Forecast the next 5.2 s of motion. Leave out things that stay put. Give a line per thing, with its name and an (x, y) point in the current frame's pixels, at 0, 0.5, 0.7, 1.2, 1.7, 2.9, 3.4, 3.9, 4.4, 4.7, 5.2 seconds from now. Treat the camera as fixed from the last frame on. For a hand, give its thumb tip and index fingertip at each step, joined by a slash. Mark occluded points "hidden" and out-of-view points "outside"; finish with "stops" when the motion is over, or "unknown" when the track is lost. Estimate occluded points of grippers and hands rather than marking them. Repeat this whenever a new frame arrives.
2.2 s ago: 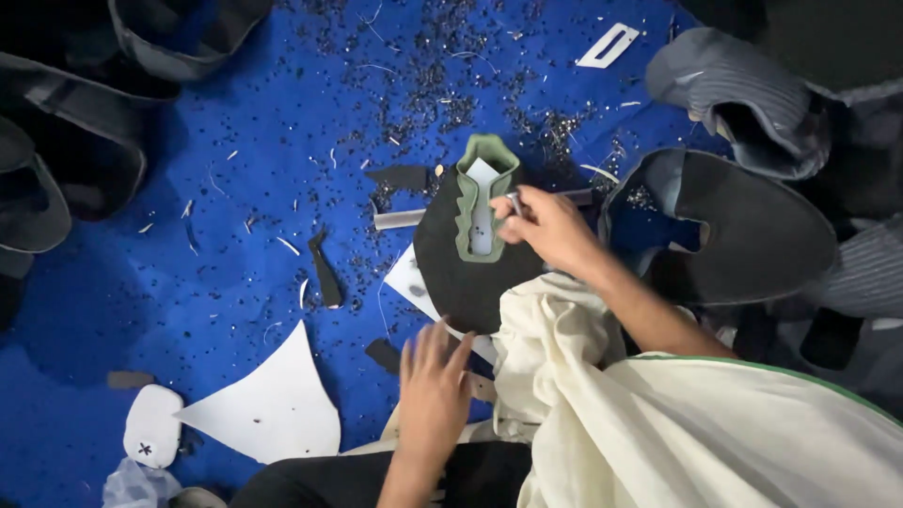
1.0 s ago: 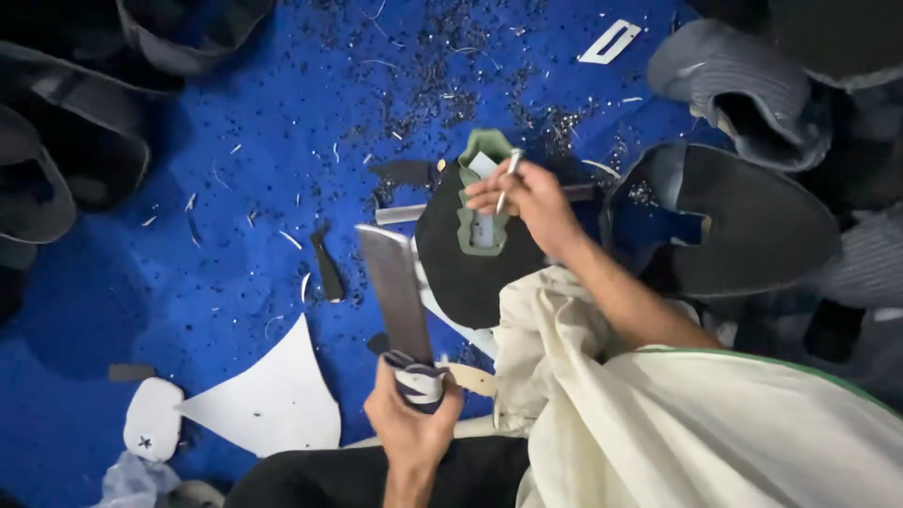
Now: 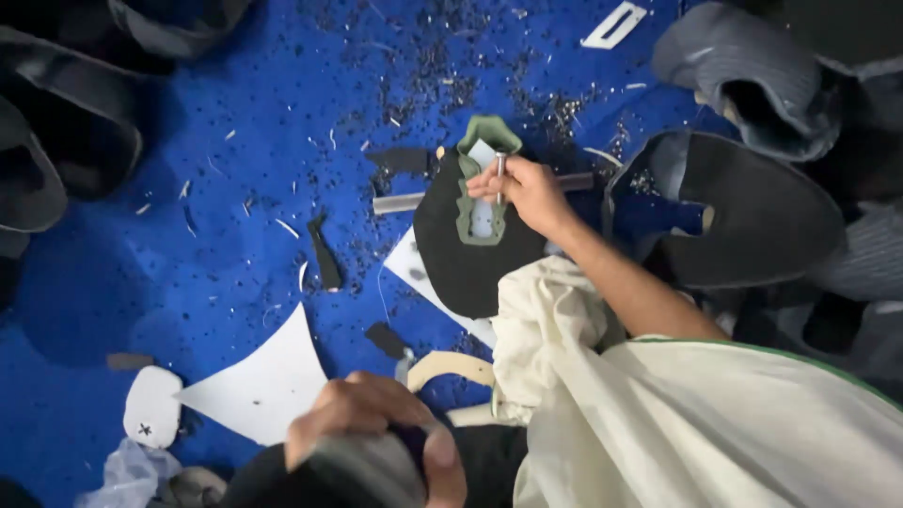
thin metal hole punch: (499, 178) (504, 155) (500, 161) (516, 125) (487, 156) (466, 184) (469, 168) (478, 146) (475, 158) (477, 135) (543, 120)
flat metal bar with wrapped handle: (360, 477) (403, 296) (318, 481) (422, 280) (375, 416) (333, 317) (363, 297) (381, 282) (423, 269) (181, 472) (405, 343)
left hand: (456, 402)/(386, 387) (457, 355)/(429, 344) (453, 420)/(393, 406) (462, 340)/(436, 335) (486, 310)/(446, 290) (428, 378)/(379, 369) (442, 362)/(401, 357) (442, 347)/(410, 340) (454, 324)/(425, 304) (419, 410)/(377, 412) (433, 414)/(401, 388)
right hand: (493, 178)/(487, 183) (497, 153)/(491, 157) (494, 157)/(487, 163) (511, 114)/(504, 135) (487, 157)/(473, 149) (457, 182)/(455, 188) (462, 166)/(458, 172) (471, 141)/(465, 148) (466, 158)/(459, 164) (465, 132)/(465, 142) (547, 105)/(530, 117)

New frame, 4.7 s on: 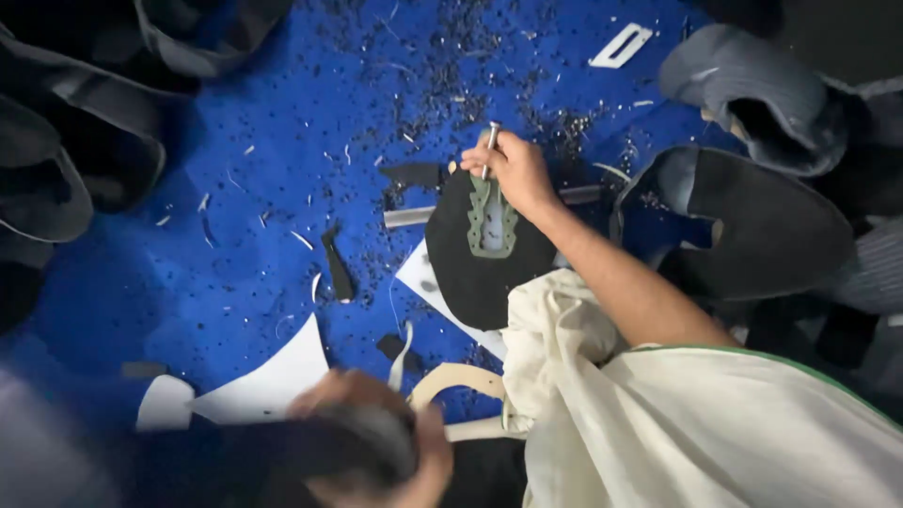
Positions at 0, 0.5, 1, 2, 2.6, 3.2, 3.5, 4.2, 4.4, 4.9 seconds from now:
thin metal hole punch: (490, 151) (553, 136) (625, 232) hidden hidden (505, 217) (506, 235) (505, 200) (507, 195) (510, 182)
flat metal bar with wrapped handle: (226, 463) (420, 353) (441, 388) (441, 388) (441, 388) (433, 384) (379, 487) (377, 500) (488, 282) (482, 279)
black shoe upper with green trim: (488, 240) (488, 240) (504, 190) hidden hidden hidden hidden hidden hidden hidden
grey knit shoe upper: (736, 224) (736, 224) (736, 221) (494, 139) (499, 227) (494, 234) (493, 232) (489, 226) (493, 233) (491, 234)
left hand: (438, 416)/(398, 417) (446, 426)/(414, 399) (476, 164)/(449, 152) (436, 178)/(454, 147) (492, 346)/(502, 304) (456, 467)/(409, 402) (472, 415)/(429, 377) (458, 443)/(392, 436) (501, 354)/(468, 339) (498, 341)/(466, 327)
right hand: (478, 148)/(478, 157) (558, 122)/(541, 133) (625, 236)/(644, 208) (550, 118)/(521, 94) (553, 241)/(537, 229) (504, 224)/(501, 228) (504, 240)/(482, 225) (501, 206)/(495, 208) (512, 232)/(500, 222) (505, 216)/(495, 205)

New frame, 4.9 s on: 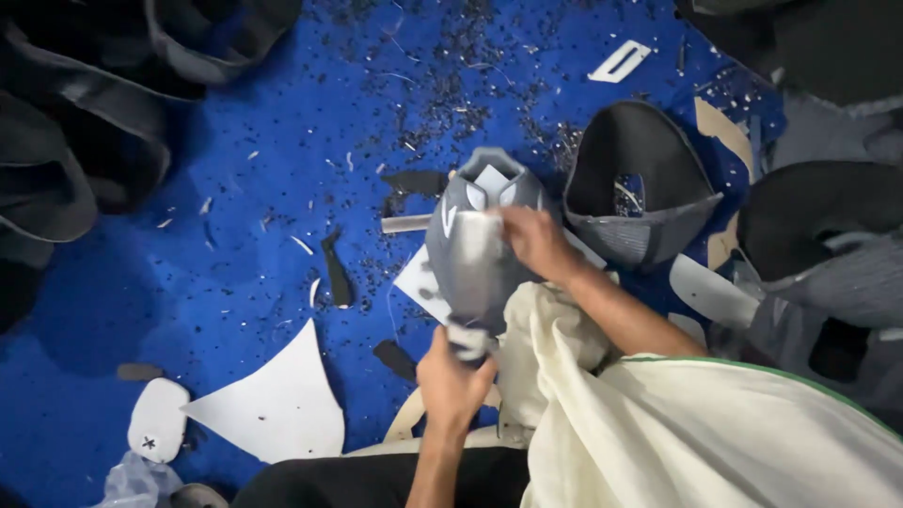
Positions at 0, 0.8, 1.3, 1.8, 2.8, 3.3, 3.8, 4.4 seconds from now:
thin metal hole punch: (507, 189) (512, 169) (491, 214) (470, 245) hidden hidden (474, 184) hidden
flat metal bar with wrapped handle: (476, 282) (370, 458) (424, 324) (447, 319) (457, 281) (457, 265) (450, 269) (447, 399)
left hand: (492, 346)/(460, 332) (471, 396)/(443, 399) (470, 391)/(437, 384) (470, 363)/(432, 344) (470, 351)/(445, 343) (459, 344)/(438, 333) (460, 302)/(419, 277) (465, 246)/(426, 238)
right hand: (501, 223)/(491, 212) (505, 164)/(497, 171) (480, 216)/(475, 221) (463, 249)/(455, 239) (474, 227)/(461, 218) (475, 216)/(466, 206) (468, 184)/(463, 178) (624, 233)/(633, 205)

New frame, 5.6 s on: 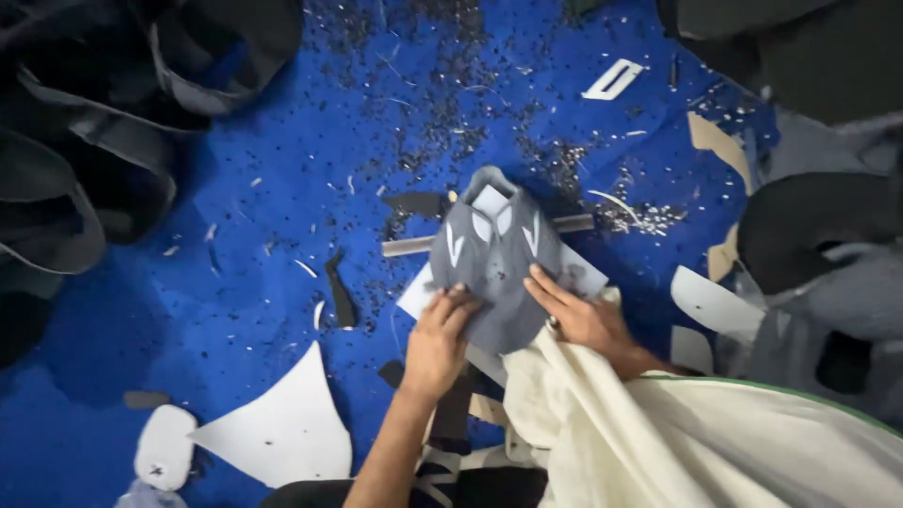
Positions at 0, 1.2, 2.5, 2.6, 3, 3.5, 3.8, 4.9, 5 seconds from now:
thin metal hole punch: (553, 323) (510, 247) (501, 249) (500, 262) (508, 229) (506, 215) (511, 208) (475, 248) (468, 262)
flat metal bar with wrapped handle: (449, 430) (447, 427) (418, 499) (488, 318) (426, 504) outside (465, 317) outside (385, 495)
left hand: (453, 334)/(477, 302) (453, 499)/(412, 436) (491, 420)/(459, 415) (487, 383)/(466, 383) (481, 421)/(431, 414) (490, 427)/(433, 426) (494, 377)/(466, 363) (418, 493)/(407, 468) (472, 396)/(449, 379)
right hand: (559, 316)/(527, 281) (500, 247)/(500, 250) (501, 252)/(494, 257) (499, 262)/(483, 256) (500, 231)/(496, 240) (496, 215)/(495, 219) (505, 216)/(500, 216) (467, 251)/(464, 257) (475, 259)/(458, 260)

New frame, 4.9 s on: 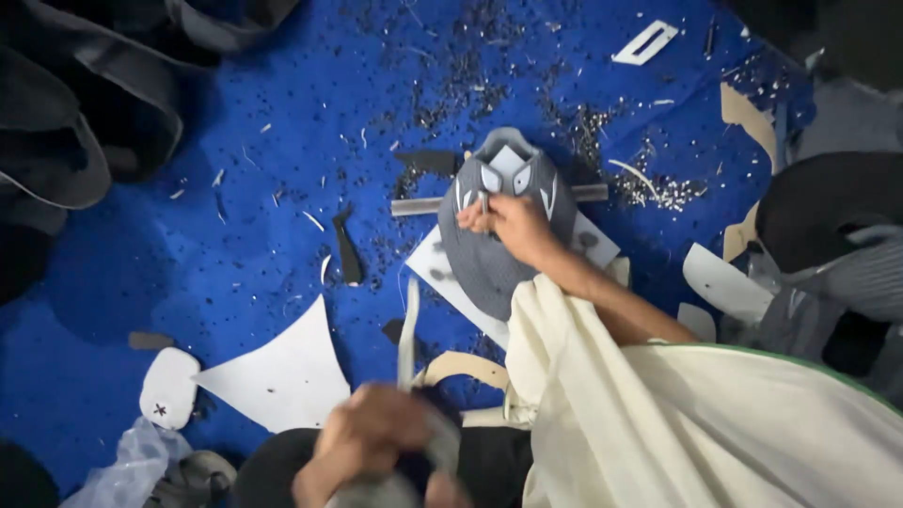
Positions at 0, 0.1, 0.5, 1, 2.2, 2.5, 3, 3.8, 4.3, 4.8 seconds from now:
thin metal hole punch: (484, 210) (477, 224) (489, 197) (487, 183) (566, 175) (587, 173) (776, 124) (863, 129) (739, 200) (674, 189)
flat metal bar with wrapped handle: (388, 487) (384, 439) (379, 451) (378, 455) (476, 240) (449, 398) (472, 378) stops
grey knit shoe upper: (504, 223) (501, 225) (502, 224) (502, 224) (503, 236) (501, 226) outside hidden hidden hidden
stack of black and green shoe uppers: hidden hidden hidden hidden (885, 10) (885, 10) (885, 10) outside (602, 42) (359, 317)
grey knit shoe upper: hidden hidden hidden hidden hidden hidden hidden outside (730, 88) (617, 145)
left hand: (418, 438)/(408, 414) (473, 354)/(451, 336) (465, 396)/(411, 381) (461, 377)/(417, 373) (479, 319)/(439, 281) (440, 380)/(399, 343) (337, 163)/(311, 159) outside (567, 135)/(544, 87) (340, 383)/(324, 347)
right hand: (476, 213)/(473, 219) (484, 221)/(467, 221) (481, 199)/(474, 205) (480, 185)/(476, 188) (482, 184)/(476, 174) (593, 160)/(583, 153) (746, 100)/(769, 75) (821, 100)/(834, 113) (714, 182)/(729, 195) (642, 182)/(665, 189)

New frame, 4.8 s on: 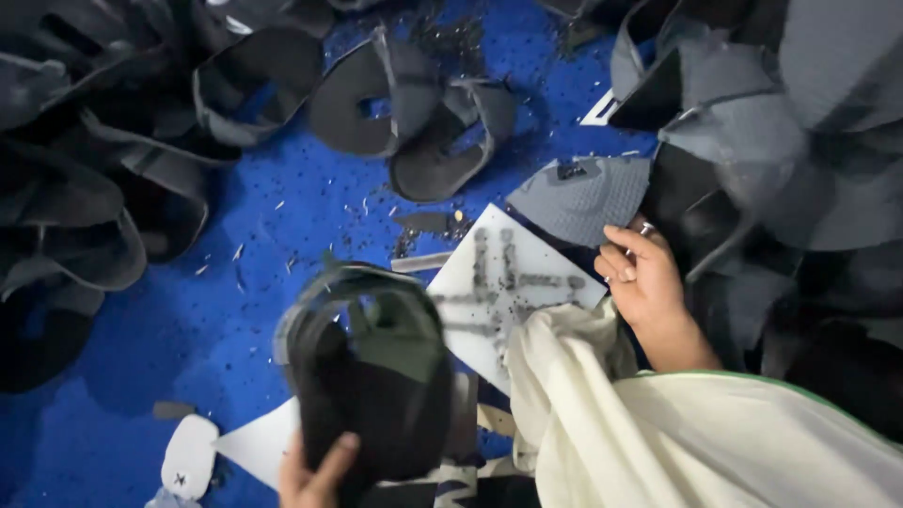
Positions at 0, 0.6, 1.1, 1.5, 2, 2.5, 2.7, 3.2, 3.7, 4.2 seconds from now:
thin metal hole punch: (642, 234) (555, 312) (597, 252) (621, 217) (642, 4) (544, 73) (516, 92) hidden hidden hidden
stack of black and green shoe uppers: (367, 374) (312, 356) stops
grey knit shoe upper: (586, 200) (486, 299) (456, 341) (455, 335) (453, 320) (471, 338) (474, 338) (479, 344) (480, 336) (478, 333)
grey shoe upper with black lining: (451, 138) (451, 138) (515, 155) (535, 160) (535, 160) (535, 160) (455, 122) (450, 152) (450, 152) hidden
grey shoe upper with black lining: (713, 190) (713, 190) (713, 190) (631, 280) (539, 5) hidden hidden hidden hidden hidden
grey shoe upper with black lining: hidden hidden hidden hidden hidden (576, 37) (442, 44) (416, 57) stops
grey shoe upper with black lining: hidden hidden hidden hidden hidden hidden hidden (588, 208) (525, 182) (511, 54)
left hand: (351, 440)/(335, 406) (468, 352)/(453, 305) (441, 379)/(432, 337) (433, 376)/(431, 338) (430, 368)/(420, 334) (441, 360)/(435, 342) (447, 360)/(440, 340) (441, 386)/(442, 344) (451, 374)/(450, 340) (456, 377)/(449, 343)
right hand: (612, 230)/(634, 235) (537, 317)/(522, 317) (570, 146)/(572, 147) (623, 247)/(616, 224) (609, 2)/outside (546, 130)/(547, 129) (507, 119)/(508, 77) (639, 256)/(641, 253) (534, 177)/(485, 157) (537, 82)/(545, 25)

